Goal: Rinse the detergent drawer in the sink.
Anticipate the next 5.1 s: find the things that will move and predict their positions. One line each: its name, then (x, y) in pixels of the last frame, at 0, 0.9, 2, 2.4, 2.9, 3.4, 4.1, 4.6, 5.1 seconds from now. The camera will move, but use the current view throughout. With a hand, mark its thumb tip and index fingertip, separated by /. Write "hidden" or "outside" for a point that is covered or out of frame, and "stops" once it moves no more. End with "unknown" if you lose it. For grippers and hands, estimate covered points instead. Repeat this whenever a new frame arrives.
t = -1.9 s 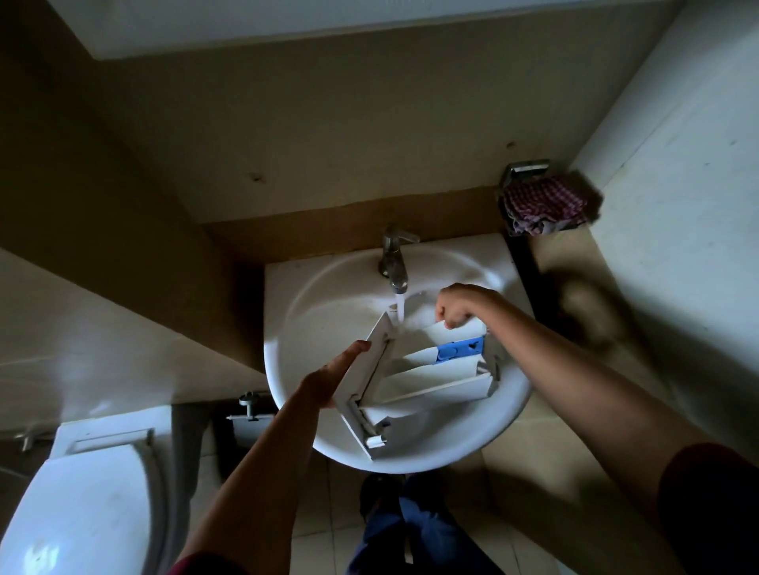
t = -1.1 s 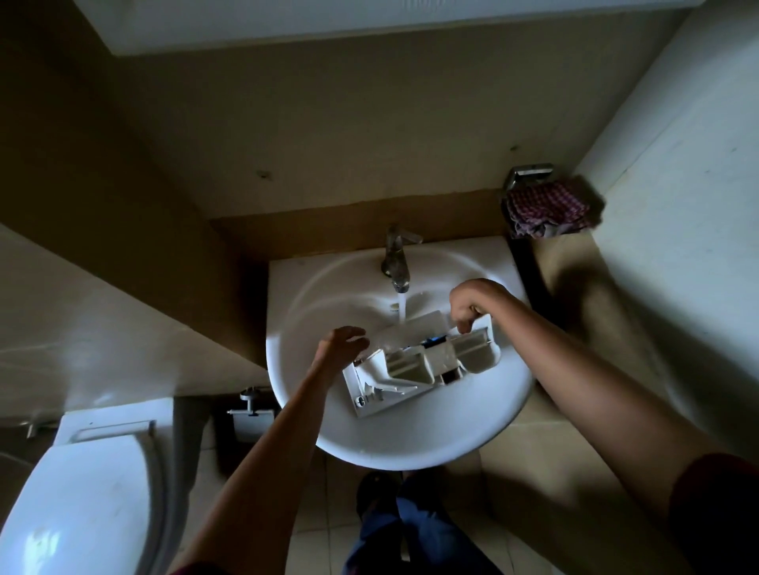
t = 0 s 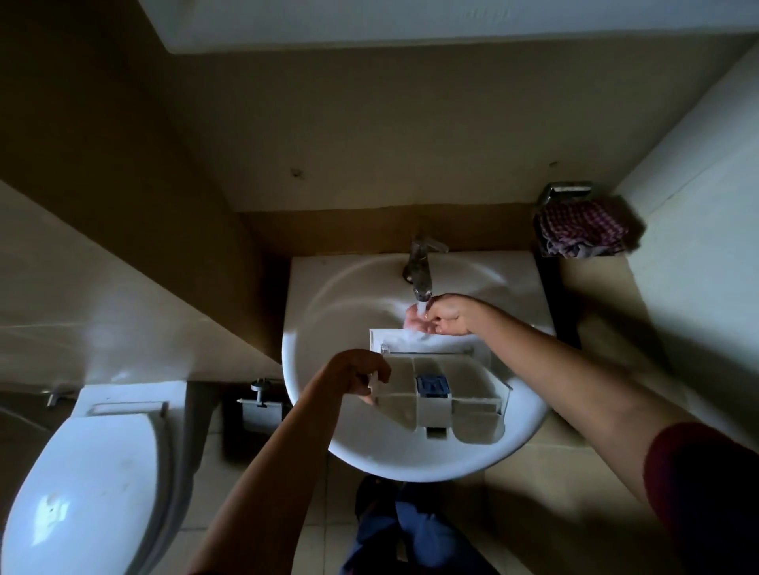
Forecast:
white plastic detergent drawer: (436, 385) (439, 379) (436, 381) (435, 372) (422, 365) (403, 360) (394, 365) (396, 370) (387, 375)
left hand: (380, 384)/(380, 376) (386, 378)/(383, 374) (383, 382)/(377, 372) (384, 376)/(387, 367) (366, 394)/(372, 382) (368, 363)/(373, 366) (387, 383)/(359, 362) (384, 387)/(371, 373) (363, 371)/(352, 372)
right hand: (424, 322)/(412, 320) (448, 353)/(443, 332) (441, 332)/(419, 331) (493, 339)/(481, 326) (452, 335)/(448, 338) (436, 333)/(439, 325) (438, 304)/(436, 306) (429, 306)/(439, 310) (423, 314)/(421, 304)

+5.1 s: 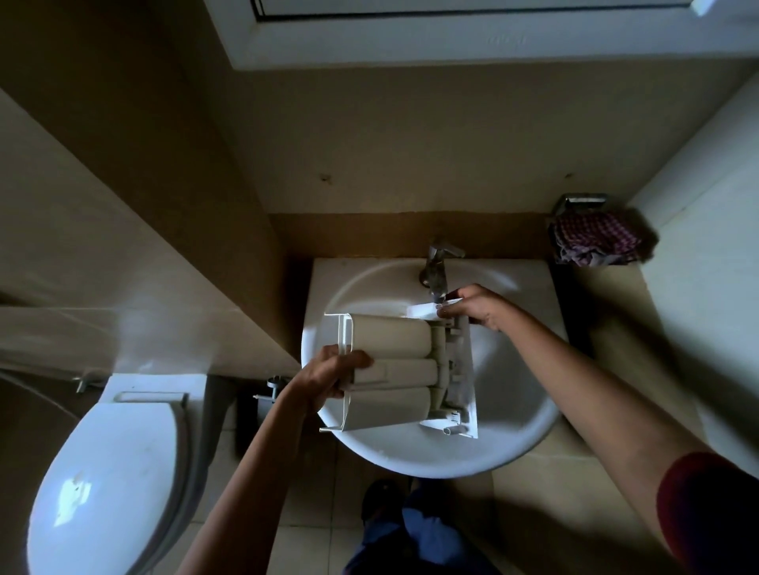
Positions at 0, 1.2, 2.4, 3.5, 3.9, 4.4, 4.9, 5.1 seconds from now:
white plastic detergent drawer: (401, 371) (392, 373) (399, 373) (389, 354) (393, 360) (391, 356) stops
left hand: (379, 363)/(368, 366) (359, 352)/(358, 363) (367, 375)/(370, 381) (376, 376)/(374, 378) (385, 382)/(381, 385) (390, 380)/(387, 386) (390, 376)/(385, 384) (384, 375)/(382, 379)
right hand: (437, 315)/(436, 306) (427, 327)/(422, 324) (424, 332)/(432, 334) (424, 308)/(437, 318) (446, 324)/(444, 313) (440, 318)/(441, 307) (433, 314)/(436, 316) (436, 316)/(439, 315)

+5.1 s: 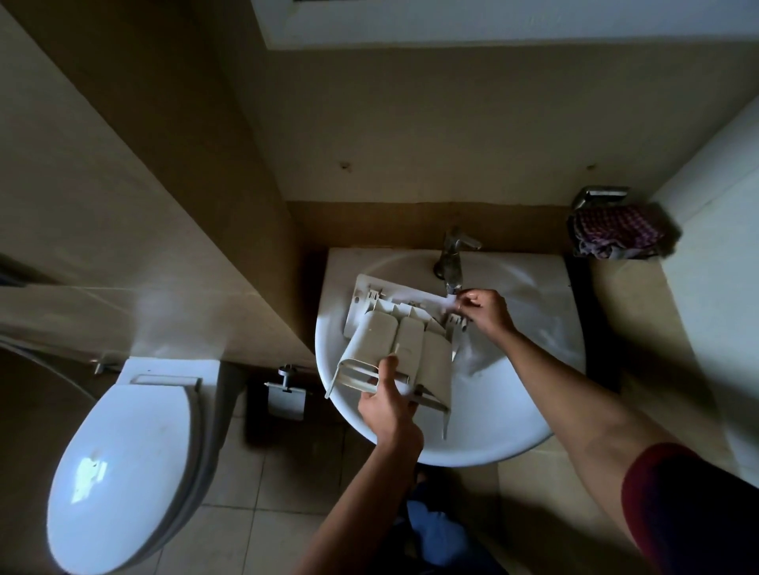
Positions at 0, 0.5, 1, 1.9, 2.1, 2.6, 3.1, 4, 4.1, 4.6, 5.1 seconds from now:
white plastic detergent drawer: (403, 344) (413, 358) (431, 371) (449, 349) stops
left hand: (398, 362)/(396, 366) (380, 358)/(382, 371) (378, 353)/(394, 363) (430, 339)/(421, 306) (461, 346)/(450, 318) (423, 324)/(420, 301) (427, 286)/(438, 285) (465, 365)/(470, 338) (457, 367)/(460, 337) (447, 371)/(431, 344) (442, 381)/(434, 347)
right hand: (450, 308)/(453, 307) (446, 312)/(460, 328) (455, 307)/(456, 317) (496, 302)/(497, 326) (494, 303)/(492, 318) (498, 301)/(492, 314) (498, 302)/(499, 322) (492, 301)/(493, 321) stops

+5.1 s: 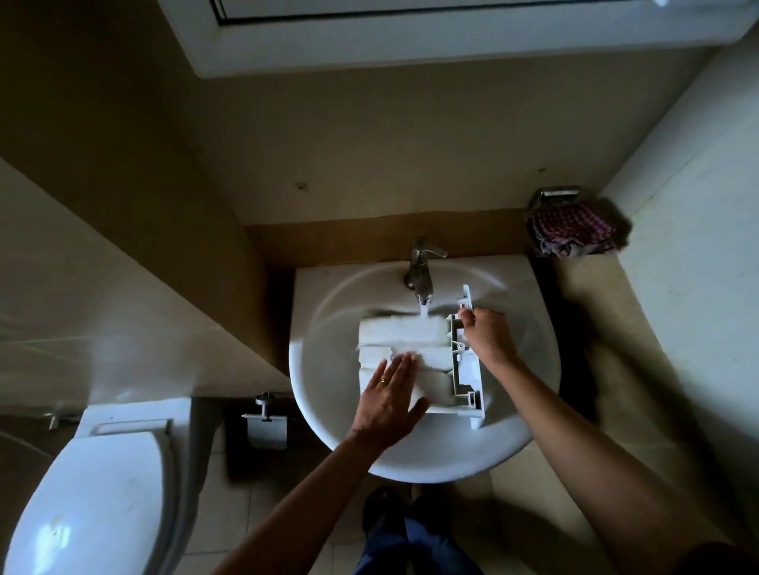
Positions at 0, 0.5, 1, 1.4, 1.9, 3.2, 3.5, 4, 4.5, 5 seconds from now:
white plastic detergent drawer: (422, 360) (423, 362) (423, 362) (419, 361) (421, 360) (422, 361) (422, 359) (424, 359) (429, 379) (417, 381)
left hand: (424, 395)/(412, 360) (398, 309)/(419, 308) (412, 321)/(420, 325) (440, 375)/(442, 344) (404, 420)/(405, 375) (446, 360)/(446, 336) (402, 376)/(394, 345) (432, 386)/(414, 350) (393, 367)/(369, 347) (461, 407)/(452, 386)
right hand: (465, 306)/(467, 325) (462, 309)/(467, 325) (466, 309)/(467, 327) (464, 310)/(466, 329) (467, 309)/(469, 329) (467, 310)/(473, 333) (464, 310)/(475, 330) (472, 312)/(476, 337) (483, 328)/(491, 335) (480, 359)/(489, 359)

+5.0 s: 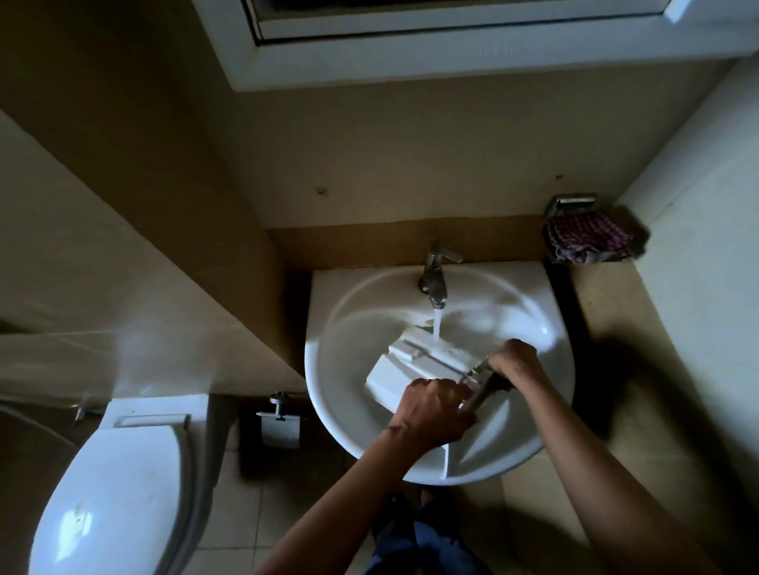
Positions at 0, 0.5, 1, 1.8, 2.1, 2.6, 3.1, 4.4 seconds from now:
white plastic detergent drawer: (429, 383) (431, 394) (401, 402) (421, 390) (430, 379) (432, 374) (438, 375) (445, 380)
left hand: (473, 410)/(464, 389) (412, 370)/(419, 362) (384, 347)/(391, 337) (395, 361)/(389, 367) (399, 343)/(393, 355) (399, 333)/(400, 354) (391, 328)/(397, 361) (394, 334)/(404, 353)
right hand: (493, 363)/(502, 364) (450, 371)/(459, 366) (424, 395)/(422, 390) (432, 352)/(422, 355) (451, 317)/(439, 310) (436, 318)/(431, 311) (434, 315)/(430, 309) (439, 331)/(425, 328)

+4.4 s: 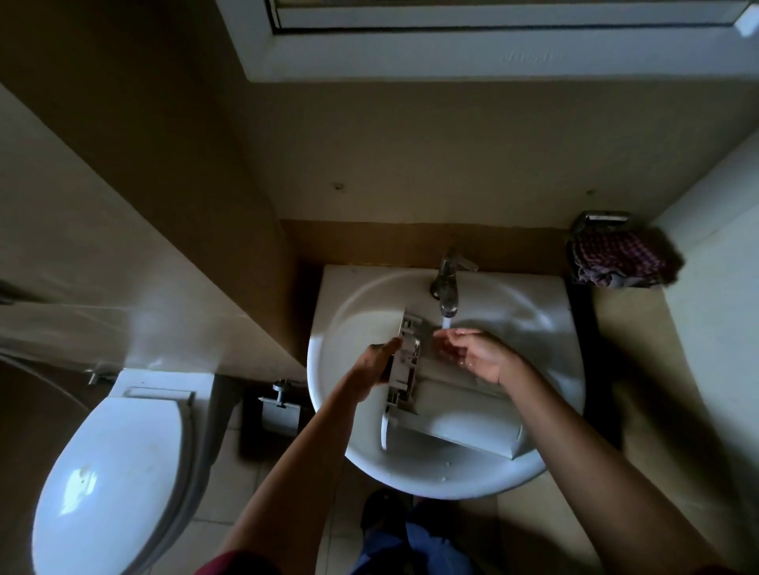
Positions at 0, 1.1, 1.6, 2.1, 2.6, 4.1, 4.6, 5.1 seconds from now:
white plastic detergent drawer: (447, 391) (446, 390) (444, 391) (443, 394) (441, 391) (445, 397) (426, 400) (412, 399)
left hand: (400, 338)/(408, 359) (403, 338)/(410, 355) (403, 339)/(410, 356) (401, 341)/(406, 358) (413, 355)/(404, 370) (408, 362)/(409, 377) (386, 348)/(382, 373) (382, 342)/(368, 379)
right hand: (447, 340)/(432, 336) (427, 330)/(419, 316) (439, 319)/(433, 313) (419, 338)/(407, 339) (449, 320)/(440, 316) (454, 384)/(452, 368) (469, 362)/(463, 377) (447, 324)/(443, 320)

